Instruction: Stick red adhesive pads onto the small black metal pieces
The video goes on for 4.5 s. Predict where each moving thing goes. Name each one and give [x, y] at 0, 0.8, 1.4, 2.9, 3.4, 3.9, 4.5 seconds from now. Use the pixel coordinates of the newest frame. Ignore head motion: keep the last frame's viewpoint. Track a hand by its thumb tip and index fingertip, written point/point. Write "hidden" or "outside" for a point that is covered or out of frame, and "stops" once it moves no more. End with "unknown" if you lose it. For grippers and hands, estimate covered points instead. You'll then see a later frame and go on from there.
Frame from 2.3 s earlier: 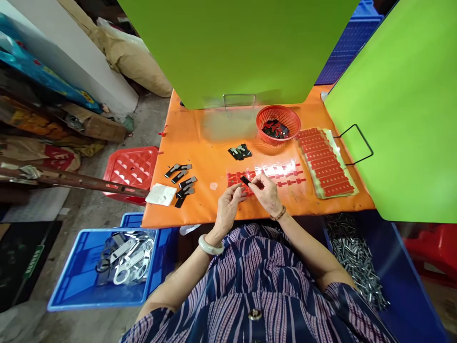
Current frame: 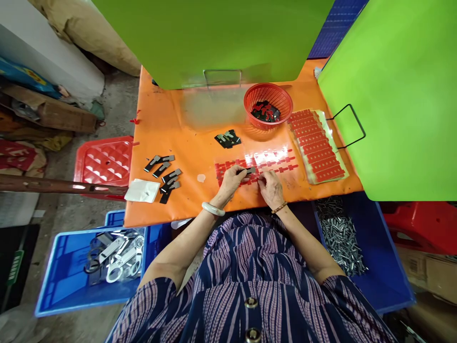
small black metal piece: [250, 171] [250, 169] [251, 176] [239, 192] [238, 191] [238, 191] [235, 189]
red adhesive pad: hidden [256, 178] [258, 183] [245, 193] [244, 192] [244, 192] [241, 189]
left hand: [248, 171]/[246, 171] [251, 168]/[248, 169] [250, 176]/[250, 177] [242, 196]/[244, 189] [241, 196]/[244, 188] [245, 194]/[245, 189] [242, 191]/[240, 186]
right hand: [262, 180]/[258, 181] [260, 180]/[259, 183] [264, 185]/[267, 186] [250, 190]/[252, 194] [250, 190]/[251, 195] [249, 190]/[251, 195] [246, 194]/[245, 196]

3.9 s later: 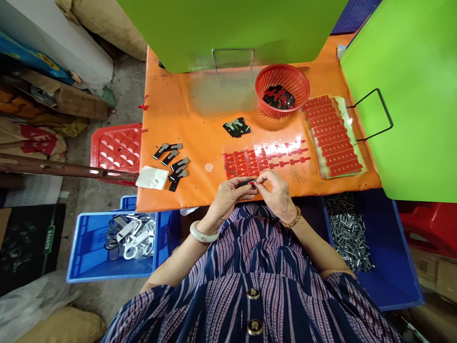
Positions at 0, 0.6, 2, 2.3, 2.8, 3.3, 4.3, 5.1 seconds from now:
small black metal piece: [246, 182] [243, 180] [245, 181] [244, 181] [245, 182] [243, 181] [276, 98] hidden
red adhesive pad: [252, 183] [249, 180] [252, 181] [252, 181] [250, 180] [249, 178] [276, 102] hidden
left hand: [253, 186]/[253, 180] [250, 182]/[249, 177] [251, 184]/[249, 178] [251, 183]/[249, 178] [250, 183]/[248, 178] [245, 181]/[244, 176] [235, 176]/[231, 173] [235, 176]/[232, 174]
right hand: [258, 182]/[259, 186] [254, 185]/[253, 187] [259, 180]/[262, 169] [258, 180]/[261, 170] [256, 179]/[256, 172] [253, 171]/[252, 177] [275, 105]/[277, 111] [243, 131]/[244, 129]

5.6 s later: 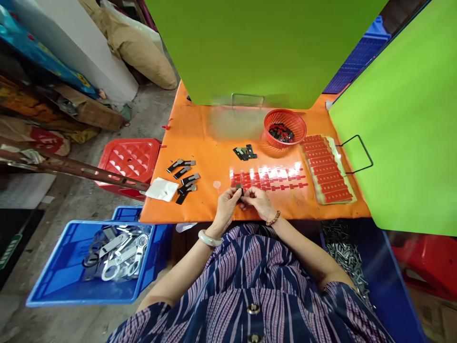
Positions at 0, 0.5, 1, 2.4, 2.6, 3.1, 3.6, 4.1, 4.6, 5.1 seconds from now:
small black metal piece: [241, 191] [242, 190] [248, 186] [250, 189] [249, 190] [252, 197] stops
left hand: [243, 189]/[242, 191] [246, 185]/[243, 192] [252, 187]/[248, 190] [252, 191]/[249, 190] [251, 193]/[248, 190] [251, 203]/[252, 197] [256, 207]/[258, 198] [257, 207]/[257, 198] [256, 208]/[257, 198] [258, 202]/[257, 198]
right hand: [240, 197]/[247, 197] [265, 193]/[261, 192] [263, 193]/[259, 195] [259, 200]/[261, 202] [261, 198]/[265, 199] [265, 198]/[269, 200] [264, 201]/[267, 203] stops

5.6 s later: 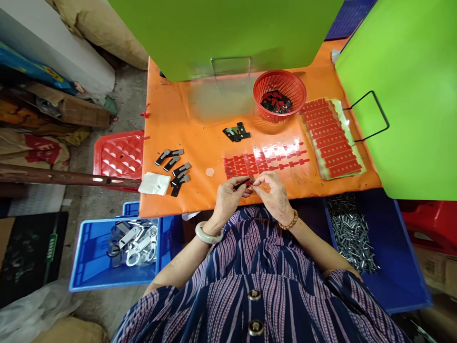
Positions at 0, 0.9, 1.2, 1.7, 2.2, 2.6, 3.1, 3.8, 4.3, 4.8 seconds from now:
left hand: [250, 184]/[251, 178] [251, 186]/[250, 181] [251, 187]/[250, 181] [250, 187]/[249, 181] [249, 186]/[247, 181] [249, 187]/[248, 182] [249, 187]/[247, 181] [249, 186]/[247, 184] [243, 184]/[241, 176] [239, 183]/[237, 178]
right hand: [255, 185]/[256, 188] [257, 182]/[259, 172] [257, 182]/[259, 174] [257, 182]/[257, 175] [256, 181]/[256, 178] [255, 182]/[257, 177] [257, 180]/[261, 175] [248, 183]/[251, 187] [250, 173]/[256, 174] [244, 136]/[243, 133]

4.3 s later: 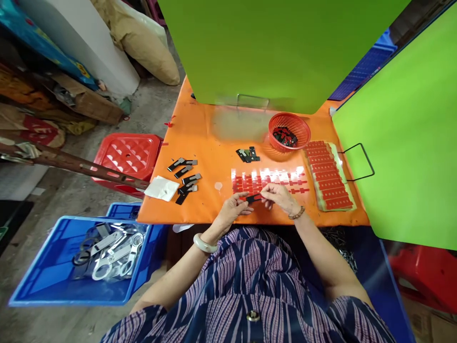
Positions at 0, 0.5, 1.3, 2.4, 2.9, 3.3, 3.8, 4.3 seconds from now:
small black metal piece: hidden [256, 156] [250, 176] [249, 210] [244, 188] stops
left hand: [251, 203]/[249, 195] [246, 201]/[244, 196] [243, 191]/[241, 190] [252, 210]/[246, 211] [245, 190]/[240, 190] stops
right hand: [260, 193]/[264, 195] [255, 159]/[255, 157] [251, 176]/[252, 179] [263, 200]/[261, 203] [256, 199]/[253, 201] [257, 199]/[253, 199] [258, 201]/[254, 195] [256, 202]/[255, 205]

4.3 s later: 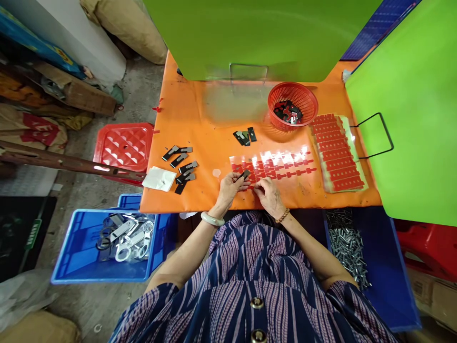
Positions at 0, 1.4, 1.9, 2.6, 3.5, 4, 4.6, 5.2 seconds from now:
small black metal piece: [244, 175] [254, 192] [254, 192] [254, 192] [254, 191] [253, 190] [253, 189] [251, 186]
left hand: [246, 177]/[242, 177] [256, 198]/[257, 190] [259, 199]/[258, 190] [258, 199]/[258, 190] [257, 199]/[257, 190] [261, 195]/[258, 190] [262, 193]/[257, 189] [258, 188]/[256, 184]
right hand: [257, 188]/[256, 191] [265, 191]/[270, 192] [264, 191]/[268, 193] [263, 192]/[267, 194] [263, 191]/[267, 194] [262, 191]/[266, 193] [262, 191]/[265, 193] [261, 190]/[262, 192]

